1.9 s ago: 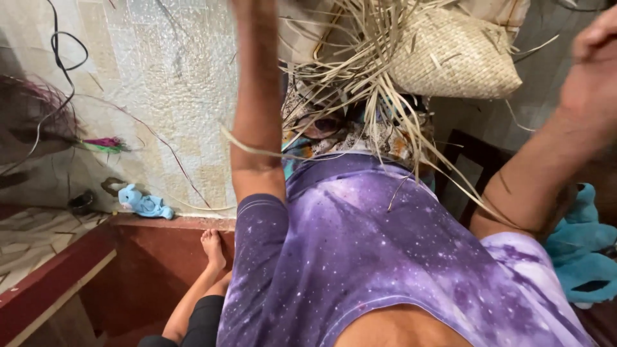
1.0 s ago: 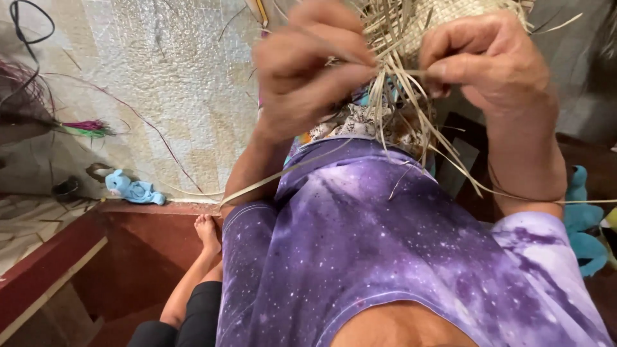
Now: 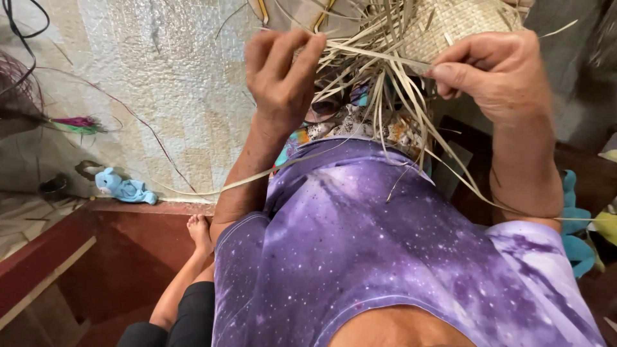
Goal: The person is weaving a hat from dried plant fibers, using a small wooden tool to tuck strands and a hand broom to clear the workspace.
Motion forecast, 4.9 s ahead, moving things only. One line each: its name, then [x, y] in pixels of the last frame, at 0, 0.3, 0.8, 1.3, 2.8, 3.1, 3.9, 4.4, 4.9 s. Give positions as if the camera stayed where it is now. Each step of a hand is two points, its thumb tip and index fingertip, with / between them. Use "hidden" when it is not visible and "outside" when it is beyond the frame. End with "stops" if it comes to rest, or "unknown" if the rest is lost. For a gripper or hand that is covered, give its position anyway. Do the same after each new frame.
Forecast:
partly woven straw hat with loose strands: [434, 24] [434, 24] [434, 24] [434, 24] [476, 10] [473, 11] [466, 13] [473, 21] [474, 27]
single dried fiber strip: [376, 54] [405, 57] [416, 26] hidden hidden hidden hidden hidden hidden
left hand: [318, 42]/[323, 35] [399, 53]/[401, 47] [403, 28]/[396, 37] [322, 48]/[312, 60] [390, 47]/[375, 62] [392, 43]/[379, 58] [390, 53]/[387, 53] [381, 56]/[381, 60] [386, 60]/[377, 63]
right hand: [431, 69]/[432, 68] [407, 54]/[411, 60] [431, 29]/[430, 23] [425, 39]/[414, 34] [415, 30]/[420, 15] [411, 30]/[417, 17] [416, 36]/[413, 26] [412, 39]/[392, 44] [401, 36]/[395, 40]

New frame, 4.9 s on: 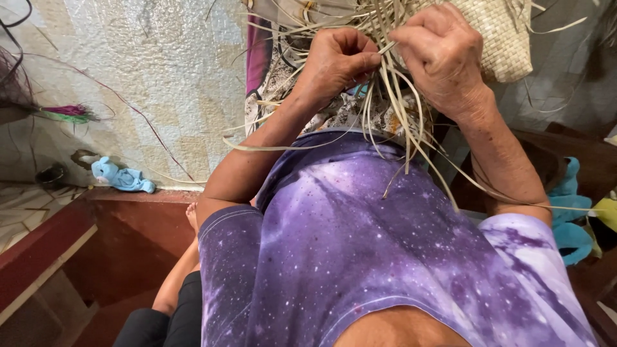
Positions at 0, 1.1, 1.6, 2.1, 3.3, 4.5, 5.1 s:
partly woven straw hat with loose strands: [479, 23] [478, 19] [493, 31] [496, 31] [413, 60] [492, 39] [493, 26]
left hand: [383, 57]/[373, 60] [381, 67]/[376, 70] [384, 63]/[394, 56] [389, 56]/[392, 46] [390, 52]/[382, 64] [400, 53]/[384, 66] [395, 55]/[383, 67]
right hand: [399, 31]/[393, 35] [397, 60]/[391, 47] [382, 38]/[394, 41] [385, 33]/[414, 43] [407, 26]/[396, 32] [412, 66]/[420, 50] [418, 53]/[403, 39]

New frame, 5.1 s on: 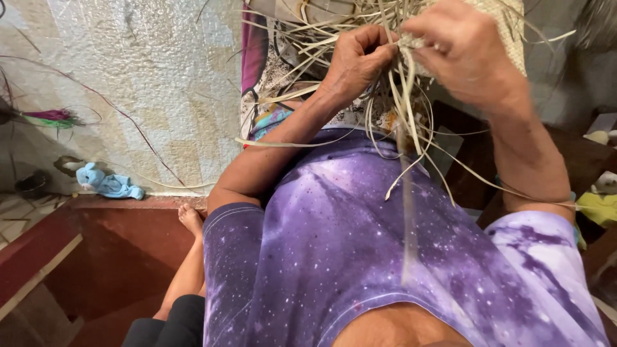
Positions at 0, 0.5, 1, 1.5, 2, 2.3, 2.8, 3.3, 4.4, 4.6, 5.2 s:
partly woven straw hat with loose strands: [487, 17] [499, 33] [498, 27] [421, 21] [461, 23] [463, 25] [478, 12] [473, 14] [430, 15] [428, 42] [477, 29]
left hand: [392, 48]/[381, 60] [396, 52]/[391, 63] [395, 49]/[392, 59] [395, 41]/[381, 56] [399, 46]/[390, 30] [399, 47]/[399, 38] [398, 49]/[398, 39] [398, 45]/[391, 37] [397, 29]/[371, 53] [396, 13]/[374, 56] [386, 61]/[376, 63]
right hand: [416, 44]/[401, 30] [397, 4]/[401, 22] [419, 30]/[404, 30] [404, 38]/[416, 48] [406, 71]/[411, 79] [407, 69]/[412, 83] [426, 47]/[431, 43] [433, 52]/[413, 52] [443, 78]/[437, 62] [423, 30]/[413, 25] [387, 64]/[390, 40]

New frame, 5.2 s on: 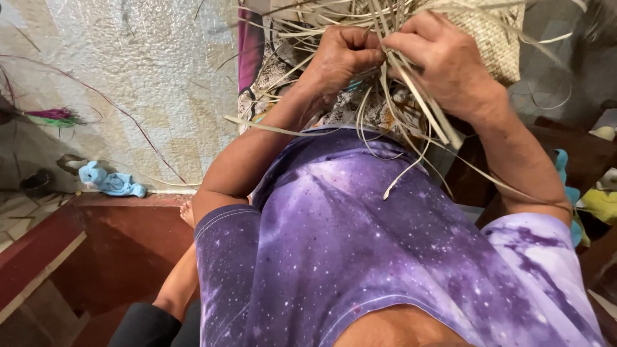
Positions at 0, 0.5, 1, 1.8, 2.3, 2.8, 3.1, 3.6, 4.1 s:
partly woven straw hat with loose strands: [477, 27] [494, 28] [497, 31] [493, 31] [495, 26] [495, 32] [494, 29] [496, 37] [497, 36]
left hand: [384, 60]/[374, 62] [381, 56]/[389, 49] [391, 50]/[394, 52] [382, 48]/[386, 51] [386, 40]/[390, 37] [386, 40]/[381, 54] [394, 43]/[381, 60] [393, 48]/[387, 54] [394, 42]/[391, 55]
right hand: [385, 63]/[388, 39] [392, 27]/[397, 33] [374, 30]/[398, 32] [380, 12]/[380, 23] [393, 25]/[391, 24] [383, 26]/[398, 37] [393, 47]/[400, 38] [391, 10]/[394, 25] [389, 34]/[393, 28]

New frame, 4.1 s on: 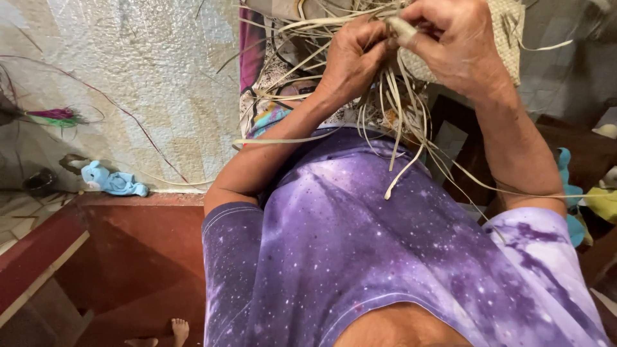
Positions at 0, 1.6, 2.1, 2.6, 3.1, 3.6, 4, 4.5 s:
partly woven straw hat with loose strands: [501, 34] [493, 9] [443, 29] [451, 6] [467, 3] [473, 1] [486, 6] [487, 5]
left hand: [397, 40]/[394, 53] [391, 47]/[391, 43] [391, 42]/[380, 51] [396, 36]/[388, 43] [393, 30]/[386, 26] [389, 24]/[376, 18] [383, 24]/[378, 2] [386, 21]/[373, 1]
right hand: [392, 32]/[396, 26] [380, 23]/outside unknown

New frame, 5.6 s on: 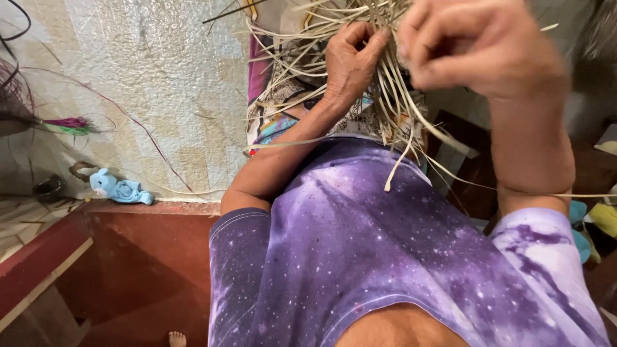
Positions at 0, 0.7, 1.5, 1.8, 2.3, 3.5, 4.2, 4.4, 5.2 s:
partly woven straw hat with loose strands: [395, 19] [472, 19] [416, 43] [476, 27] [472, 24] [487, 33] [484, 28] [485, 25] [496, 32]
left hand: [386, 30]/[376, 51] [376, 47]/[377, 50] [377, 56]/[379, 57] [380, 55]/[382, 54] [380, 54]/[376, 61] [385, 44]/[383, 50] [380, 45]/[387, 51] [382, 40]/[387, 46] [390, 40]/[381, 53]
right hand: [414, 80]/[418, 70] [403, 51]/[407, 38] [419, 44]/[402, 26] [376, 66]/[392, 25] [376, 41]/[381, 40] [383, 28]/[385, 37] [396, 26]/[393, 29] [383, 32]/[383, 30] [390, 25]/[394, 30]

